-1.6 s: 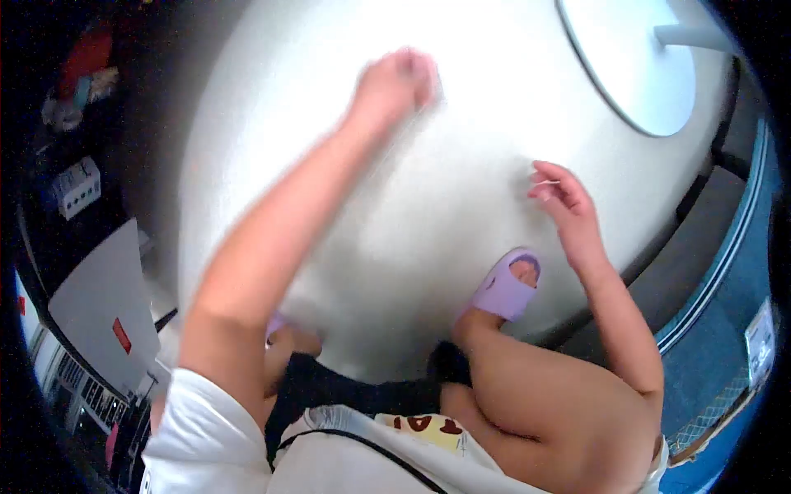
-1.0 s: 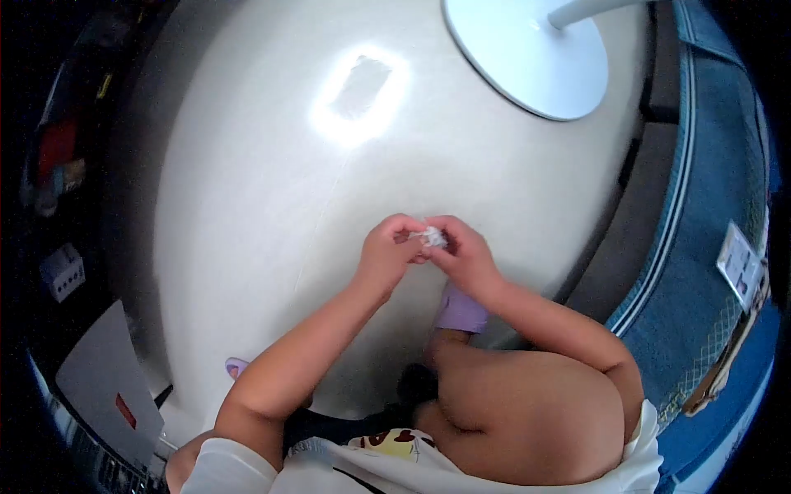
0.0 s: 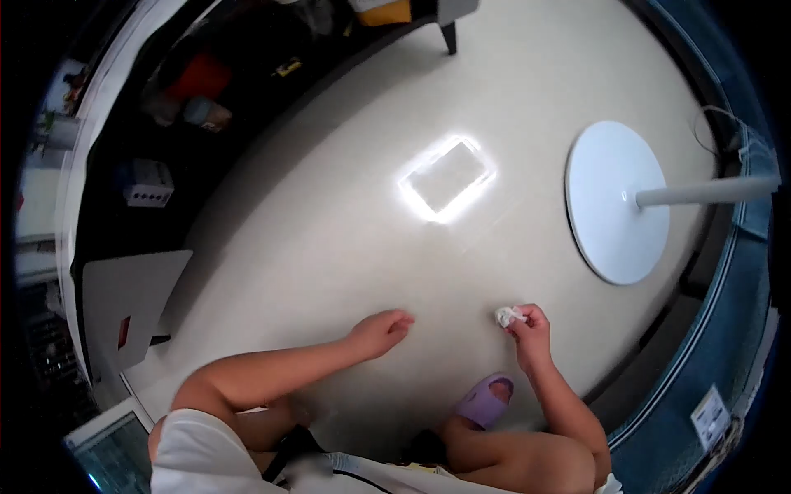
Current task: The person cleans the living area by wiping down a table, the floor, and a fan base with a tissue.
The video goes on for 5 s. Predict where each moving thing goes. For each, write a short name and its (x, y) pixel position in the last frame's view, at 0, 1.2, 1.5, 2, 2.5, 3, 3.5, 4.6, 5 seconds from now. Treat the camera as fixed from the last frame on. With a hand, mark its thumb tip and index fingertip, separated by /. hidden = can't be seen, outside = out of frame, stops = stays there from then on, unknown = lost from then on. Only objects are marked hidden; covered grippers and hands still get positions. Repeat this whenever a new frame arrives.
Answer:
crumpled white tissue: (508, 317) (319, 384) (327, 415) hidden hidden hidden hidden hidden hidden
left hand: (405, 332)/(409, 319) (214, 357)/(227, 352) (261, 393)/(271, 382) unknown
right hand: (511, 319)/(512, 312) (327, 387)/(331, 372) (327, 421)/(333, 409) unknown

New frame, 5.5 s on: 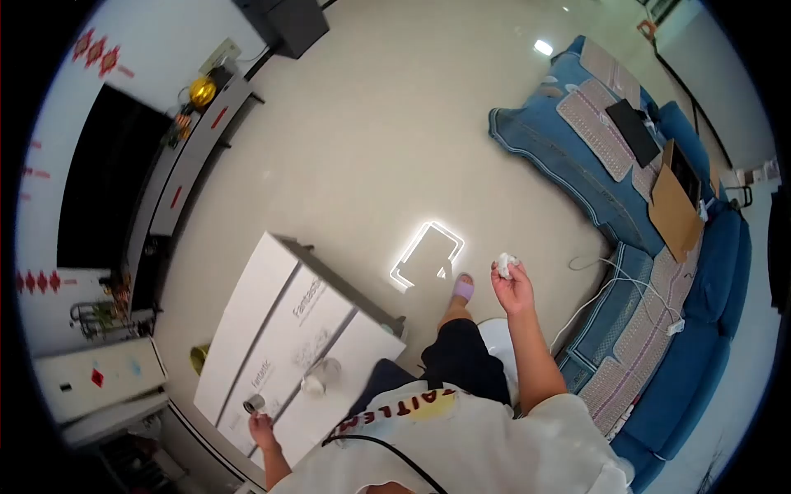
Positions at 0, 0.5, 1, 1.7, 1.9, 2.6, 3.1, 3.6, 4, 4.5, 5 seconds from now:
crumpled white tissue: (506, 264) (522, 111) (530, 17) outside outside outside outside outside outside outside outside
left hand: (263, 416)/(259, 411) (329, 375)/(326, 373) (300, 100)/(295, 100) (359, 31)/(353, 36) (385, 7)/(380, 11) outside outside outside outside outside outside
right hand: (510, 264)/(510, 256) (527, 111)/(526, 107) (534, 16)/(534, 15) outside outside outside outside outside outside outside outside

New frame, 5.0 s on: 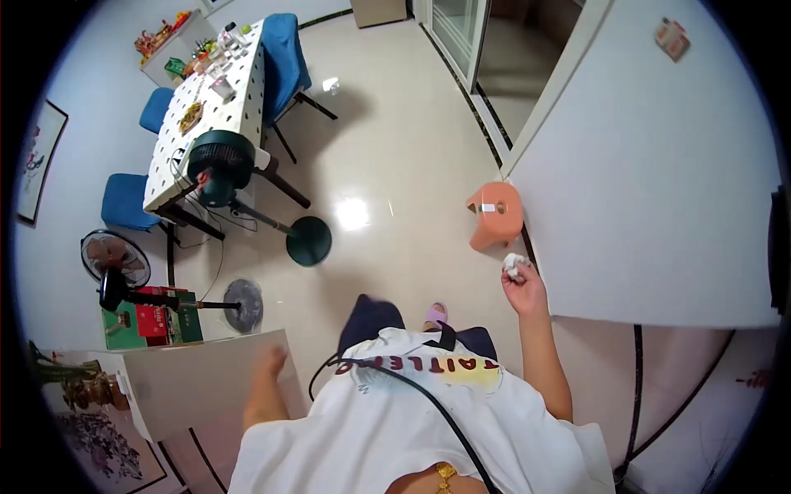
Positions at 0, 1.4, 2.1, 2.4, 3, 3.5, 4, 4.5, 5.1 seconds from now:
crumpled white tissue: (513, 264) (523, 49) (467, 59) (439, 65) (453, 99) (445, 78) (417, 62) (402, 99) (413, 99)
left hand: (287, 352)/(282, 348) (366, 101)/(363, 105) (451, 75)/(450, 78) (455, 89)/(454, 90) (452, 90)/(452, 91) (453, 89)/(452, 90) (444, 83)/(443, 83) (439, 85)/(438, 88) (446, 91)/(445, 93)
right hand: (519, 264)/(521, 258) (524, 49)/(526, 49) (466, 60)/(466, 60) (439, 67)/(438, 66) (453, 98)/(453, 98) (445, 80)/(445, 79) (415, 62)/(415, 62) (402, 99)/(402, 98) (420, 118)/(418, 118)

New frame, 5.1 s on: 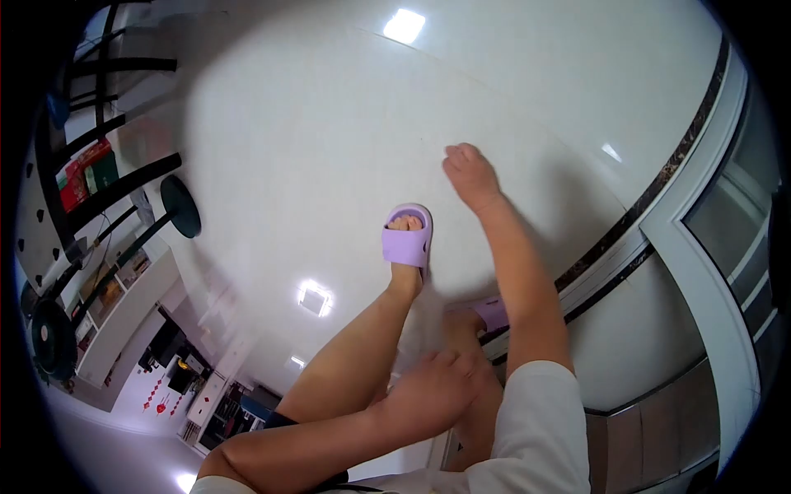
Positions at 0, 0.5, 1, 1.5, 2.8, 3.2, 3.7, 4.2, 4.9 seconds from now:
crumpled white tissue: (512, 93) (535, 128) hidden hidden outside hidden outside hidden hidden
left hand: (470, 393)/(478, 371) (466, 413)/(481, 393) (468, 417)/(472, 404) (471, 411)/(486, 395) outside/(276, 481) outside outside outside unknown
right hand: (454, 170)/(453, 164) (530, 127)/(530, 125) (421, 166)/(420, 161) (555, 194)/(556, 191) outside unknown

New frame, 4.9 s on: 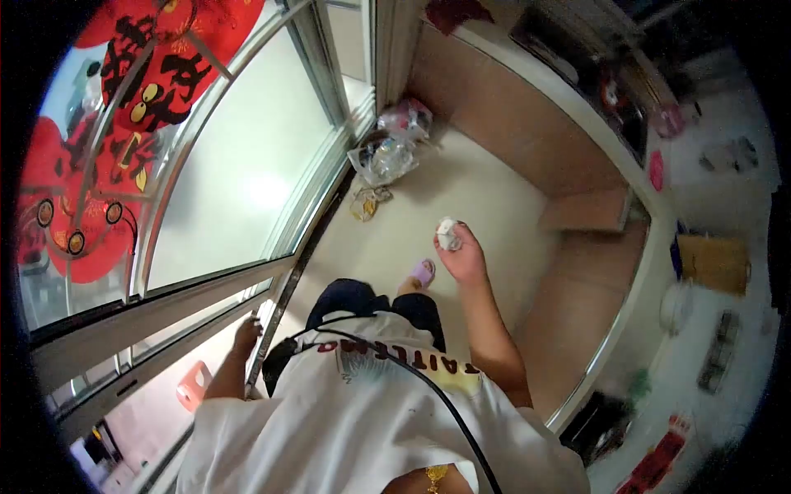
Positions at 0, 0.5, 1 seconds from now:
crumpled white tissue: (449, 233) (398, 146) hidden
left hand: (260, 328)/(260, 322) (324, 346)/(323, 342) (303, 278)/(302, 279)
right hand: (456, 226)/(455, 223) (398, 138)/(397, 136) (416, 139)/(415, 142)

